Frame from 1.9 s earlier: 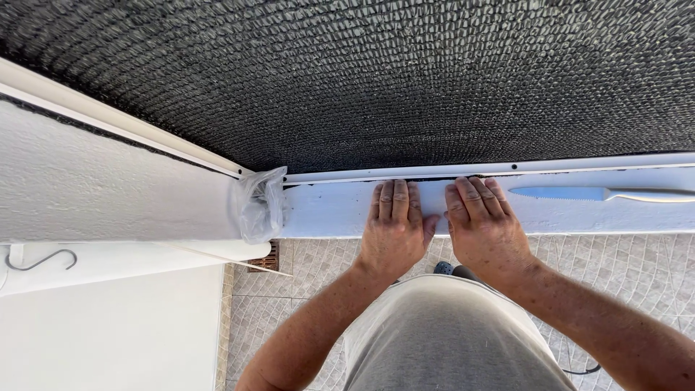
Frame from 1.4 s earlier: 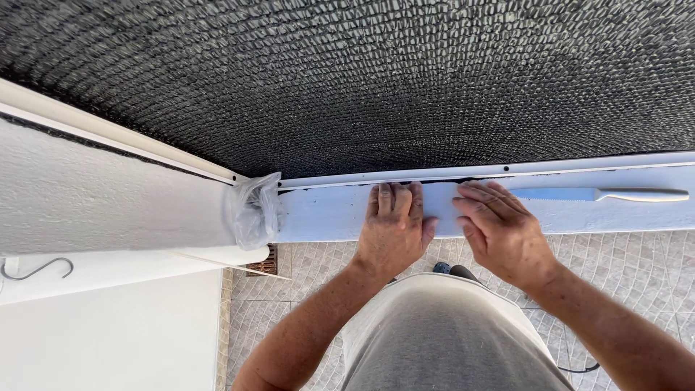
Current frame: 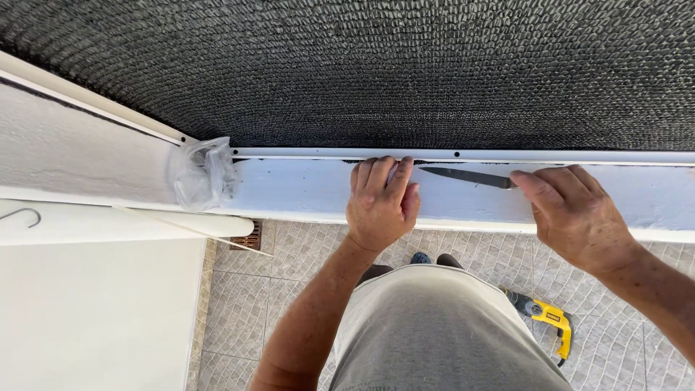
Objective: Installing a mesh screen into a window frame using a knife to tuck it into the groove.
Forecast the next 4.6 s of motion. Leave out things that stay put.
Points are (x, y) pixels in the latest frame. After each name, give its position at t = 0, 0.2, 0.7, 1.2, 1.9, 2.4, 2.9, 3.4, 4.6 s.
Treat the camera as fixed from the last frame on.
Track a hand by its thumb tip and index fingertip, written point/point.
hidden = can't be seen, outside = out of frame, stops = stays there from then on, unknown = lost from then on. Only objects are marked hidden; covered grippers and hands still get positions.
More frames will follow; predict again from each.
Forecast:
serrated steel knife: (508, 184) (498, 184) (500, 180) (501, 178) (500, 178) (507, 186) (496, 183) (494, 181) (476, 187)
left hand: (415, 185)/(409, 159) (416, 184)/(411, 162) (417, 185)/(411, 165) (417, 184)/(412, 163) (418, 185)/(416, 163) (419, 187)/(411, 163) (417, 187)/(410, 164) (417, 186)/(403, 165) (399, 187)/(381, 162)
right hand: (539, 183)/(517, 176) (528, 186)/(504, 175) (531, 183)/(505, 172) (532, 184)/(507, 171) (526, 188)/(504, 167) (533, 197)/(513, 176) (521, 194)/(503, 174) (518, 194)/(498, 171) (503, 201)/(483, 178)

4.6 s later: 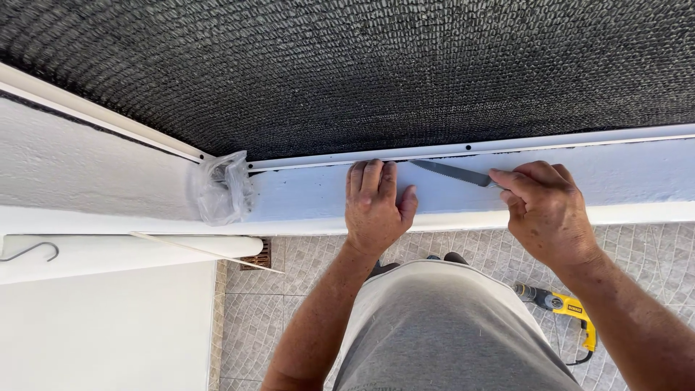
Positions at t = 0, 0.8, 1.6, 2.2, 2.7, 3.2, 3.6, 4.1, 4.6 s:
serrated steel knife: (488, 180) (489, 187) (474, 186) (463, 186) (456, 187) (441, 182) (435, 181) (418, 185) (380, 183)
left hand: (412, 187)/(392, 165) (408, 189)/(389, 163) (406, 189)/(385, 164) (389, 189)/(368, 165) (387, 190)/(363, 165) (351, 187)/(335, 173) (327, 190)/(329, 179) (303, 195)/(306, 186) (280, 196)/(281, 186)
right hand: (514, 192)/(493, 171) (518, 196)/(494, 178) (503, 196)/(477, 177) (491, 194)/(466, 176) (482, 195)/(457, 177) (465, 191)/(443, 173) (459, 188)/(436, 171) (441, 190)/(420, 175) (401, 188)/(381, 172)

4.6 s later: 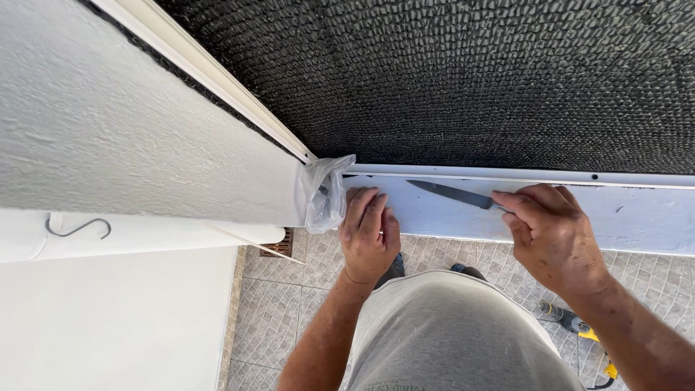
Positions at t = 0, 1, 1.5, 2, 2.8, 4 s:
serrated steel knife: (489, 203) (416, 203) (413, 200) (416, 205) (416, 201) (447, 211)
left hand: (384, 207)/(385, 196) (355, 221)/(342, 197) (355, 223)/(343, 199) (354, 224)/(345, 200) (354, 225)/(345, 201) (355, 226)/(350, 207)
right hand: (511, 211)/(495, 193) (434, 211)/(422, 201) (430, 208)/(420, 198) (433, 216)/(422, 203) (432, 213)/(421, 201) (472, 225)/(453, 205)

